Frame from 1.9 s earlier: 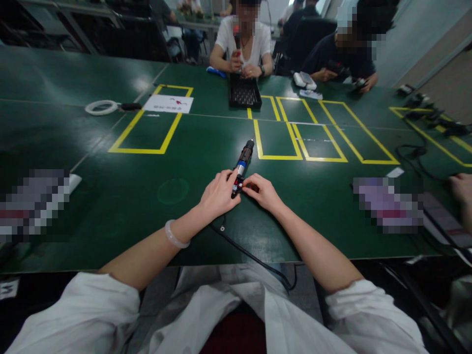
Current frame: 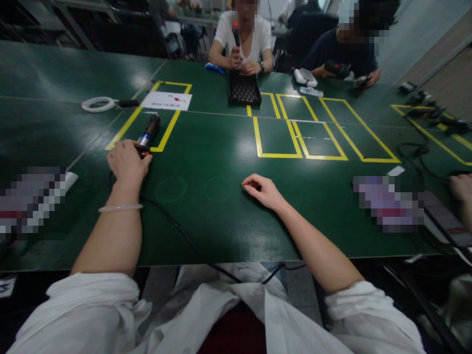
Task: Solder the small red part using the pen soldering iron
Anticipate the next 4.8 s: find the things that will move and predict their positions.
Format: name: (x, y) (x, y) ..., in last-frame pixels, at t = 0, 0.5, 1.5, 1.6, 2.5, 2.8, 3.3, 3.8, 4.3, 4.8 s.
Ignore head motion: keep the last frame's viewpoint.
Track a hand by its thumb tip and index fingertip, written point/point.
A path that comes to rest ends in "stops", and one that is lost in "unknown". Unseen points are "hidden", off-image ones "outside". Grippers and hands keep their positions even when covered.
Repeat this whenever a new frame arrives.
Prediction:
small red part: (145, 153) (153, 144) (240, 187) stops
left hand: (153, 156)/(137, 146) (160, 147)/(154, 144) (238, 182)/(237, 184) (239, 183)/(238, 185) (241, 190)/(243, 188) (242, 189)/(243, 186) (240, 187)/(239, 183) stops

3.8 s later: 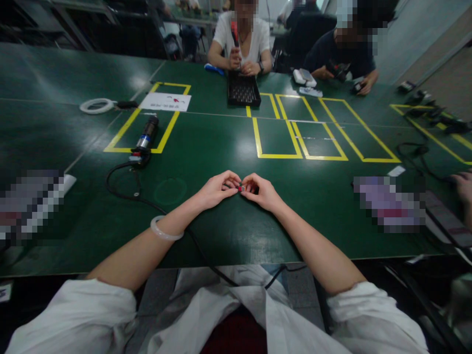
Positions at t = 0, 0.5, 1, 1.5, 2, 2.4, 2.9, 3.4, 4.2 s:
black corded pen tool with blue band: (145, 139) (145, 139) (145, 139) (145, 139) (145, 139) (145, 139) (143, 138) (170, 143) (240, 166)
left hand: (239, 192)/(240, 183) (241, 191)/(241, 186) (241, 192)/(240, 185) (239, 191)/(240, 184) (238, 189)/(239, 185) (230, 175)/(231, 175) (153, 160)/(137, 154) (185, 168)/(172, 152) (237, 194)/(237, 173)

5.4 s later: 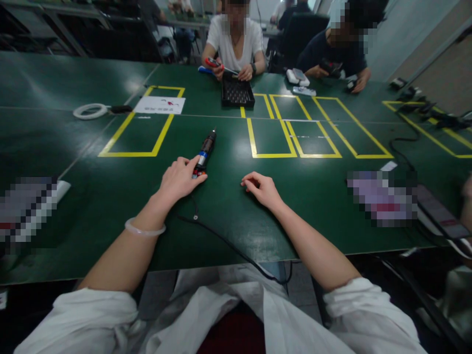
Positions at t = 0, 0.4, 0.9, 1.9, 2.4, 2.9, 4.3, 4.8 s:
black corded pen tool with blue band: (204, 154) (144, 143) (133, 142) stops
left hand: (206, 175)/(200, 157) (149, 163)/(137, 151) (137, 161)/(126, 157) (237, 191)/(231, 190) (237, 190)/(233, 188) (236, 194)/(233, 189) (235, 190)/(234, 185) (149, 160)/(127, 149)
right hand: (245, 183)/(242, 183) (245, 182)/(242, 183) (244, 184)/(241, 185) (234, 197)/(234, 192) (237, 192)/(239, 189) stops

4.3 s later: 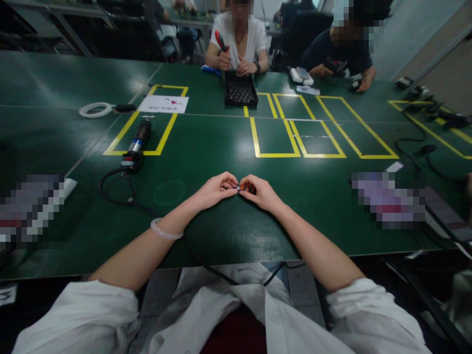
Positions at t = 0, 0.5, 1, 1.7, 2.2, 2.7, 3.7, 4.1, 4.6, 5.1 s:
black corded pen tool with blue band: (139, 144) (138, 143) (143, 144) (222, 160) (236, 167) (237, 166) (172, 141) (137, 138) (138, 137) (135, 141)
small red part: (238, 188) (238, 188) (238, 189) (240, 185) (239, 186) (238, 186) (168, 164) (139, 155) (136, 147) (241, 183)
left hand: (238, 190)/(237, 184) (153, 158)/(131, 147) (158, 164)/(140, 157) (225, 185)/(220, 165) (237, 193)/(235, 171) (241, 189)/(236, 168) (179, 158)/(168, 147) (145, 156)/(134, 148) (143, 150)/(136, 147) (243, 187)/(242, 181)

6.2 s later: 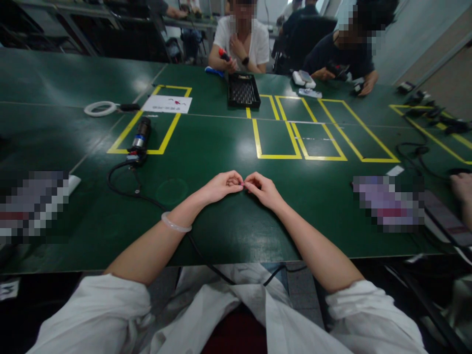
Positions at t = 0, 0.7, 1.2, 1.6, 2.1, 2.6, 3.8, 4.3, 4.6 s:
black corded pen tool with blue band: (139, 141) (139, 141) (139, 141) (139, 141) (139, 141) (139, 141) (189, 145) (240, 165) (243, 166)
left hand: (245, 189)/(243, 185) (244, 190)/(241, 183) (244, 190)/(241, 183) (243, 191)/(241, 183) (242, 190)/(241, 183) (182, 152)/(173, 142) (200, 167)/(191, 151) (238, 193)/(238, 168) (240, 194)/(239, 169)

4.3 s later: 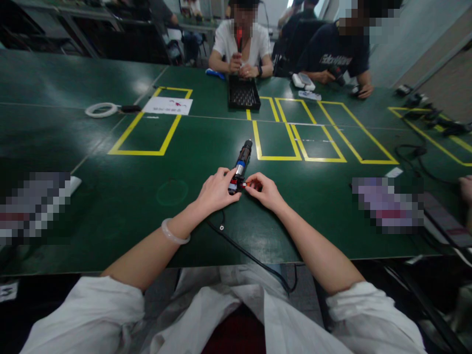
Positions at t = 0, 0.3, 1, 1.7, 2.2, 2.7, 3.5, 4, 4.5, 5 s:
black corded pen tool with blue band: (240, 166) (243, 168) (243, 169) (243, 167) (221, 155) (150, 140) stops
small red part: (243, 185) (244, 186) (242, 187) (243, 185) hidden hidden (215, 159) (240, 190) stops
left hand: (239, 194)/(238, 169) (240, 195)/(240, 171) (241, 193)/(240, 171) (245, 189)/(239, 170) (221, 175)/(216, 157) (156, 154)/(147, 147) (214, 162)/(215, 159) (241, 187)/(242, 184) (243, 188)/(242, 188) (243, 194)/(241, 188)

